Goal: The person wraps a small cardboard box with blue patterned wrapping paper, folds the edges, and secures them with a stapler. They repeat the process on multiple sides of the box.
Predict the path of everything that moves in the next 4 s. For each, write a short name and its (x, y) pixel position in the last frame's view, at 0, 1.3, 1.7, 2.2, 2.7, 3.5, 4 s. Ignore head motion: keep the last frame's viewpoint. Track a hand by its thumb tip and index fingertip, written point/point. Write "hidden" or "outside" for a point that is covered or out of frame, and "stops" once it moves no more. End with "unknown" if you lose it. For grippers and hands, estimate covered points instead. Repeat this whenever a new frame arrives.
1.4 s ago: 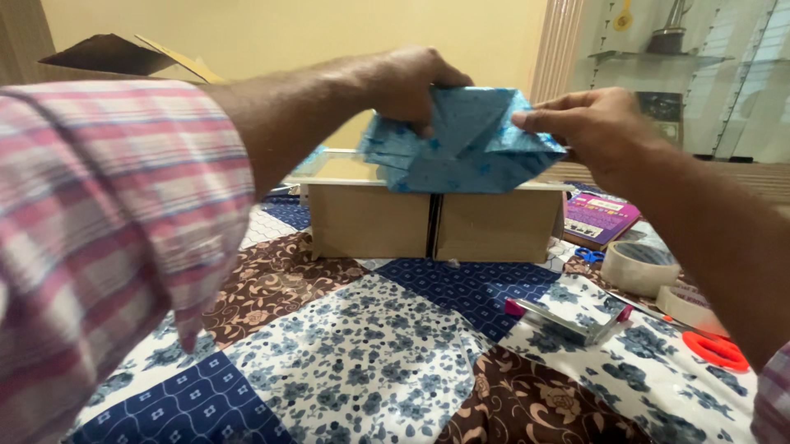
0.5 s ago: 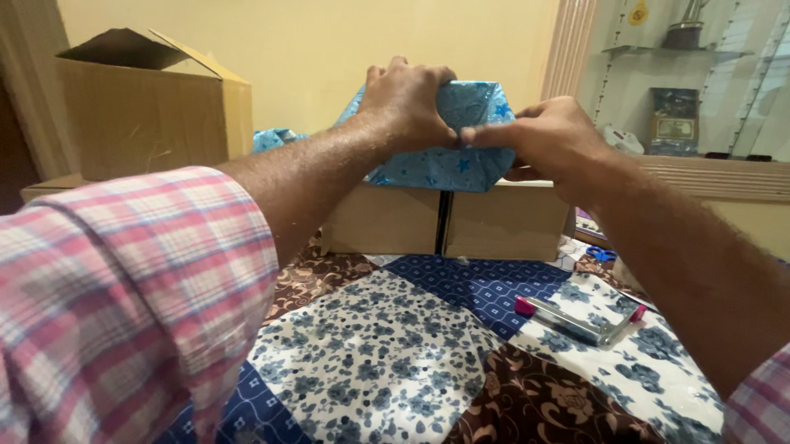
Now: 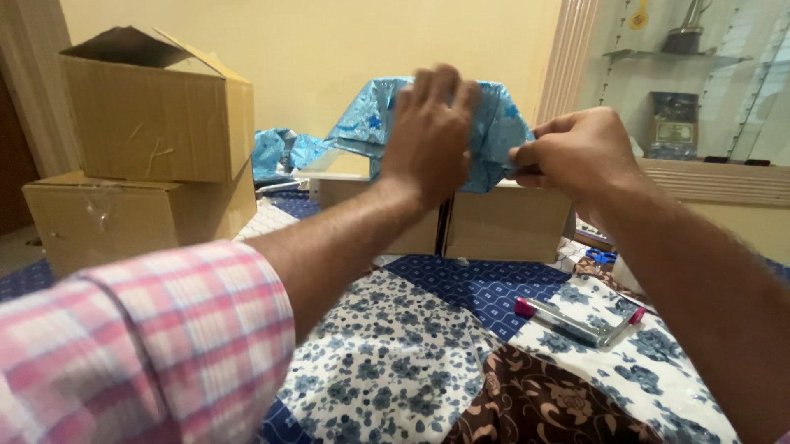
box wrapped in blue patterned paper: (441, 136) (463, 133) stops
left hand: (464, 141)/(471, 92) (532, 131)/(513, 148) (527, 129)/(504, 142) (487, 132)/(478, 127) (491, 150)/(475, 147) (501, 152)/(502, 150) (547, 133)/(553, 146)
right hand: (515, 153)/(524, 148) (566, 124)/(542, 134) (544, 145)/(516, 149) (538, 129)/(536, 119) (512, 136)/(532, 72) (549, 163)/(539, 178) (569, 162)/(556, 176)

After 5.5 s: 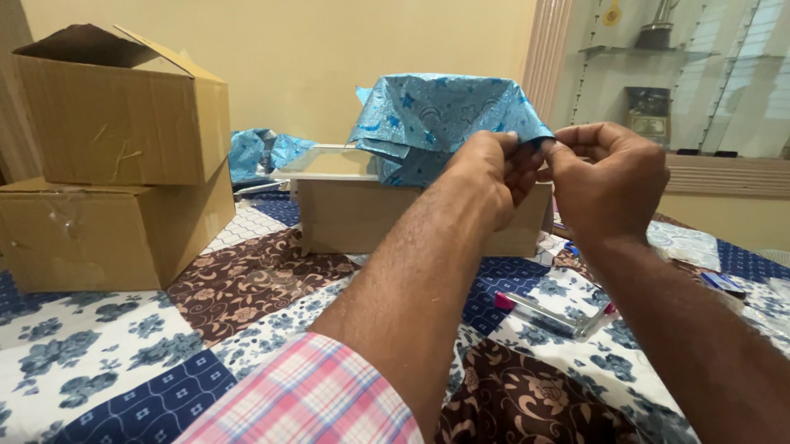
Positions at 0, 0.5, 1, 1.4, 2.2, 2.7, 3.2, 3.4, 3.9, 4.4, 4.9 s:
box wrapped in blue patterned paper: (447, 128) (446, 128) (442, 126) (438, 131) (438, 132) (439, 135) (441, 138) (458, 136) stops
left hand: (512, 135)/(526, 139) (521, 136)/(527, 146) (488, 135)/(482, 142) (485, 87)/(475, 128) (446, 103)/(448, 90) (442, 127)/(435, 112) (432, 75)/(409, 80) (465, 96)/(426, 84) (505, 129)/(452, 71) (476, 117)/(453, 84) (485, 136)/(441, 86)
right hand: (555, 141)/(560, 139) (539, 131)/(552, 135) (516, 126)/(519, 134) (481, 133)/(484, 133) (504, 153)/(519, 143) (480, 151)/(491, 139) (480, 155)/(495, 144) (498, 148)/(511, 136) (494, 152)/(506, 149) (514, 142)/(562, 106) (500, 195)/(516, 209)

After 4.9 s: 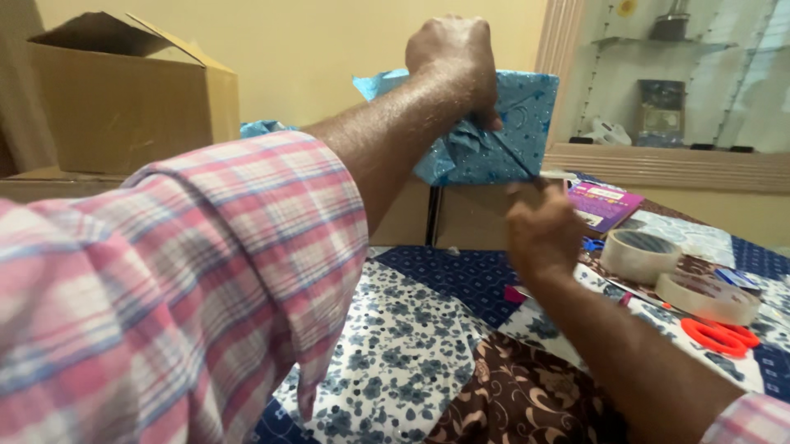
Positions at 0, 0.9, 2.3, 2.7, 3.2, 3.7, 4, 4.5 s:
box wrapped in blue patterned paper: (476, 127) (456, 128) (463, 128) stops
pink and silver stapler: (531, 300) (518, 300) (552, 162) (552, 176) (557, 166) (555, 173) (547, 157) (525, 164)
left hand: (498, 126)/(453, 74) (478, 127)/(435, 92) (475, 130)/(469, 79) (472, 123)/(461, 103) (472, 124)/(466, 100) (472, 123)/(465, 98) (477, 123)/(467, 100) (479, 126)/(467, 101)
right hand: (512, 187)/(528, 202) (509, 308)/(519, 308) (543, 132)/(543, 125) (561, 137)/(555, 134) (555, 121)/(547, 123) (555, 119)/(544, 126) (543, 127)/(540, 119) (530, 119)/(531, 113)

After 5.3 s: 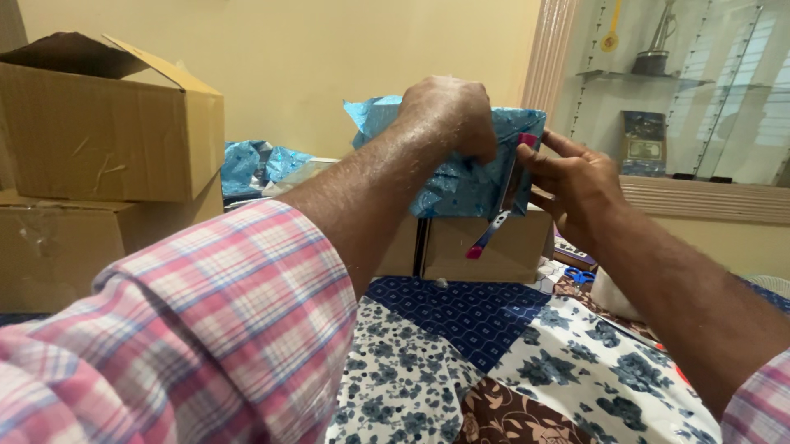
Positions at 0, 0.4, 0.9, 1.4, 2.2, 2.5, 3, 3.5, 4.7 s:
pink and silver stapler: (509, 200) (509, 201) (507, 204) (514, 239) (530, 334) (530, 334) (526, 259) (505, 215) (489, 224)
left hand: (478, 163)/(462, 137) (479, 160)/(466, 132) (476, 160)/(465, 136) (483, 156)/(474, 135) (480, 156)/(467, 130) (478, 158)/(465, 130) (481, 161)/(462, 132) (482, 161)/(466, 129) (507, 168)/(471, 114)
right hand: (524, 153)/(532, 132) (527, 150)/(525, 138) (521, 149)/(522, 154) (530, 182)/(544, 186) (510, 285)/(518, 294) (515, 329)/(522, 334) (540, 203)/(508, 219) (503, 171)/(504, 171) (506, 177)/(505, 195)

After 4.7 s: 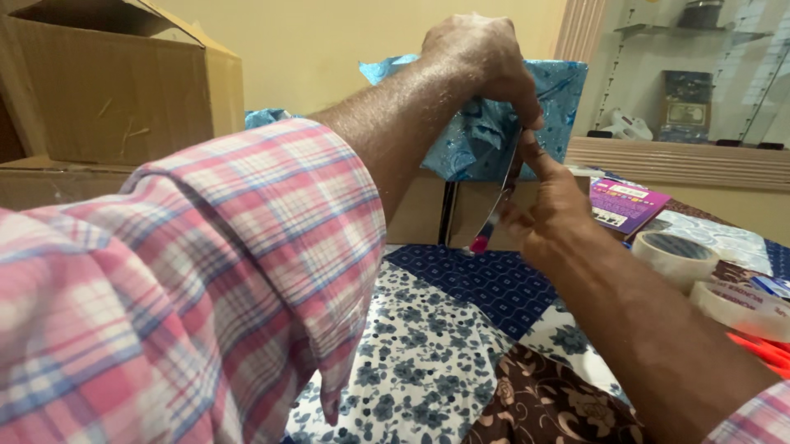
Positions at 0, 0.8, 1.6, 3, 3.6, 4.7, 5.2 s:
pink and silver stapler: (507, 187) (501, 188) (530, 203) (546, 231) (534, 205) (524, 207) (530, 228)
left hand: (530, 125)/(492, 67) (534, 121)/(489, 69) (535, 128)/(494, 78) (536, 126)/(506, 88) (528, 145)/(521, 103) (524, 146)/(520, 88) (537, 134)/(532, 96)
right hand: (528, 136)/(525, 157) (523, 123)/(504, 154) (561, 156)/(536, 173) (573, 183)/(541, 194) (587, 152)/(526, 163) (559, 151)/(528, 150) (587, 177)/(534, 182)

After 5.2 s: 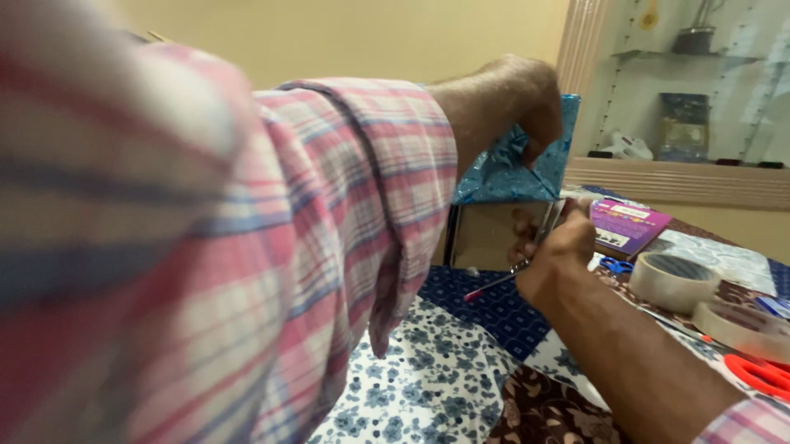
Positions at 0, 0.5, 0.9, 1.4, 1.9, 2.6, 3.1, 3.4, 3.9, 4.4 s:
box wrapped in blue patterned paper: (504, 148) (477, 138) (473, 135) (468, 131) (466, 133) stops
pink and silver stapler: (533, 249) (543, 273) (533, 178) (512, 189) (525, 181) (533, 167) (527, 172) (503, 177) (517, 185) (520, 184)
left hand: (537, 159)/(532, 123) (483, 42)/(455, 56) (447, 86)/(428, 123) (461, 131)/(449, 150) (484, 133)/(462, 148) (456, 179)/(421, 162) (441, 167)/(415, 149) (449, 158)/(430, 139) (464, 167)/(445, 146) (444, 149)/(439, 117)
right hand: (587, 199)/(535, 204) (539, 202)/(532, 208) (506, 159)/(495, 126) (479, 177)/(470, 153) (488, 161)/(486, 140) (508, 157)/(490, 121) (502, 165)/(484, 128) (475, 163)/(459, 130) (497, 165)/(460, 146) (470, 151)/(481, 154)

